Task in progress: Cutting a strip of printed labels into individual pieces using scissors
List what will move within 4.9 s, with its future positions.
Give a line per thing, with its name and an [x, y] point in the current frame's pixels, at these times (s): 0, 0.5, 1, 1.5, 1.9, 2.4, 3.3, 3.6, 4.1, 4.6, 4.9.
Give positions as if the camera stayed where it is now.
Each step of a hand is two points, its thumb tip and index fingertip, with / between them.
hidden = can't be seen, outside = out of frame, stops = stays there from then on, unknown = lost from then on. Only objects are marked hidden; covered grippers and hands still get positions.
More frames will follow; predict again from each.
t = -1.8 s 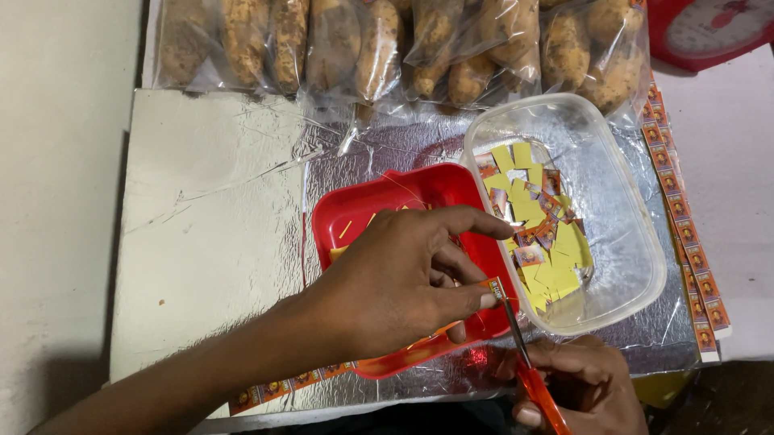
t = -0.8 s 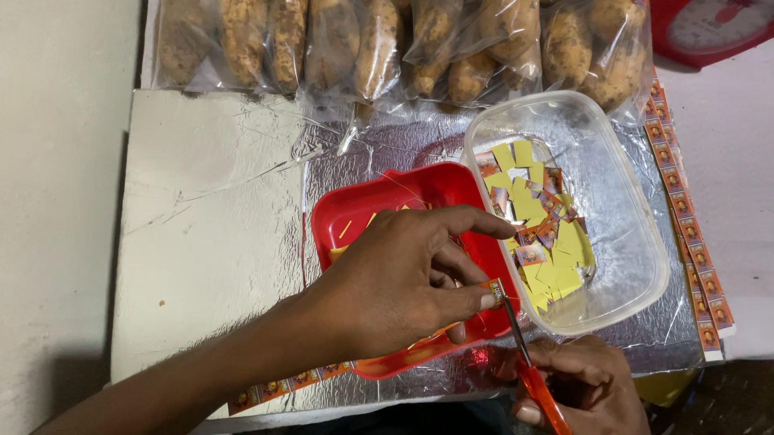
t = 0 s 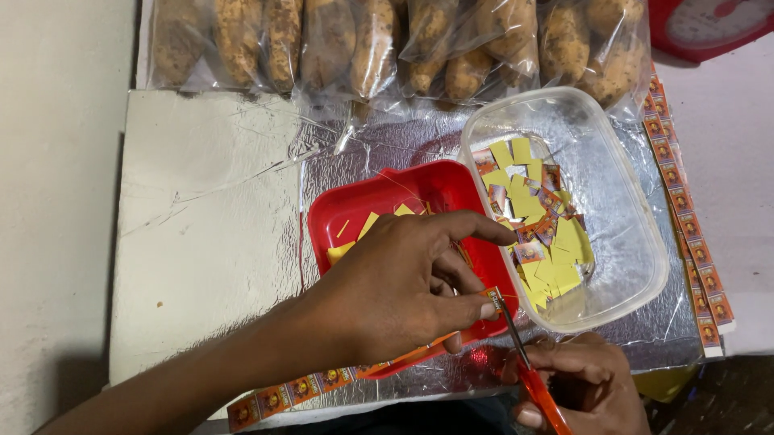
orange-handled scissors: [527, 367] [525, 366] [527, 368] [527, 368] [528, 369] [526, 364] [534, 370] [543, 371] [642, 354] [627, 343] [621, 343]
strip of orange printed labels: [369, 366] [369, 365] [370, 372] [372, 371] [372, 374] [369, 369] [421, 300] [422, 338] [510, 290] [499, 300] [494, 300]
left hand: [486, 311]/[519, 251] [475, 308]/[505, 268] [492, 321]/[481, 279] [490, 319]/[482, 278] [495, 329]/[483, 281] [489, 321]/[477, 283] [501, 240]/[525, 201] [516, 269]/[571, 224] [635, 260]/[692, 243] [615, 277]/[666, 260] [617, 278]/[664, 264]
right hand: [514, 407]/[509, 369] [512, 403]/[511, 368] [515, 407]/[514, 358] [517, 407]/[517, 360] [512, 407]/[516, 380] [512, 398]/[515, 380] [522, 415]/[502, 377] [531, 418]/[522, 395] [642, 398]/[600, 363] [621, 384]/[589, 355] [613, 386]/[584, 356]

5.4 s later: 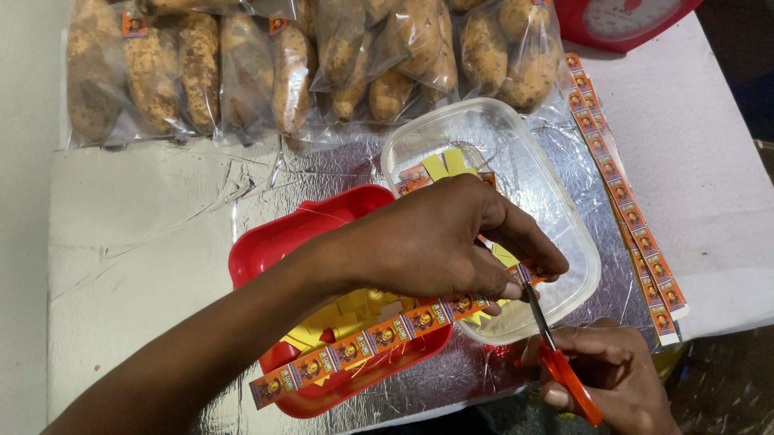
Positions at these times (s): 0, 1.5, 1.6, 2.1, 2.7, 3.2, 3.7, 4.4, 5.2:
orange-handled scissors: [551, 350] [550, 348] [550, 349] [553, 351] [553, 350] [552, 350] [553, 350] [553, 351] [577, 350]
single small orange label: hidden hidden hidden hidden hidden hidden hidden [547, 283] [539, 261]
left hand: [517, 291]/[565, 275] [514, 295]/[563, 274] [514, 297]/[563, 275] [519, 298]/[566, 276] [518, 299]/[565, 275] [519, 303]/[567, 282] [517, 307]/[569, 284] [524, 308]/[568, 280] [511, 284]/[551, 256]
right hand: [539, 393]/[522, 363] [536, 390]/[529, 362] [536, 389]/[531, 363] [540, 390]/[526, 353] [537, 387]/[531, 368] [538, 389]/[525, 358] [539, 390]/[529, 366] [539, 392]/[531, 358] [571, 394]/[549, 370]

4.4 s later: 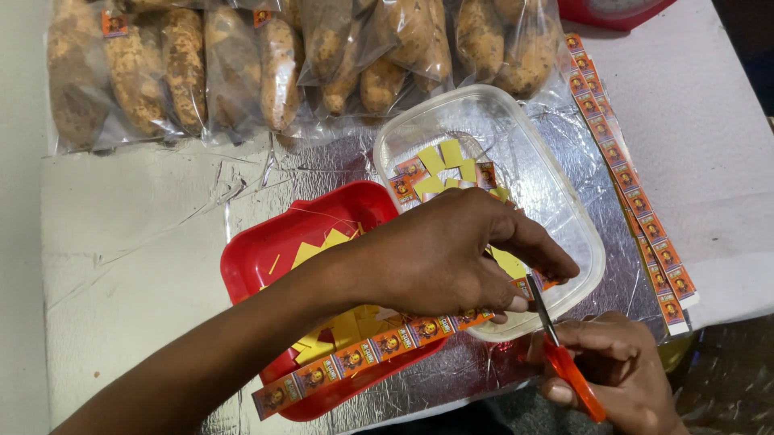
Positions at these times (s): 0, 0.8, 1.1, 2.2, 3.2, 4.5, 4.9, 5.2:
orange-handled scissors: [556, 347] [582, 346] [582, 346] [560, 346] [467, 390] stops
strip of orange printed labels: [408, 336] [395, 341] [395, 341] [291, 366] [287, 397] stops
single small orange label: [548, 279] [539, 257] hidden hidden hidden hidden hidden hidden
left hand: [524, 306]/[570, 275] [510, 281]/[551, 250] [517, 278]/[542, 245] [415, 302]/[423, 283] [405, 339]/[398, 356] [404, 349]/[405, 365] [405, 348]/[408, 360] [406, 348]/[410, 359]
right hand: [543, 390]/[535, 354] [575, 393]/[553, 367] [573, 393]/[552, 370] [545, 387]/[532, 362] outside/[439, 393] outside/[441, 399] outside/[450, 400] [447, 433]/[454, 402]

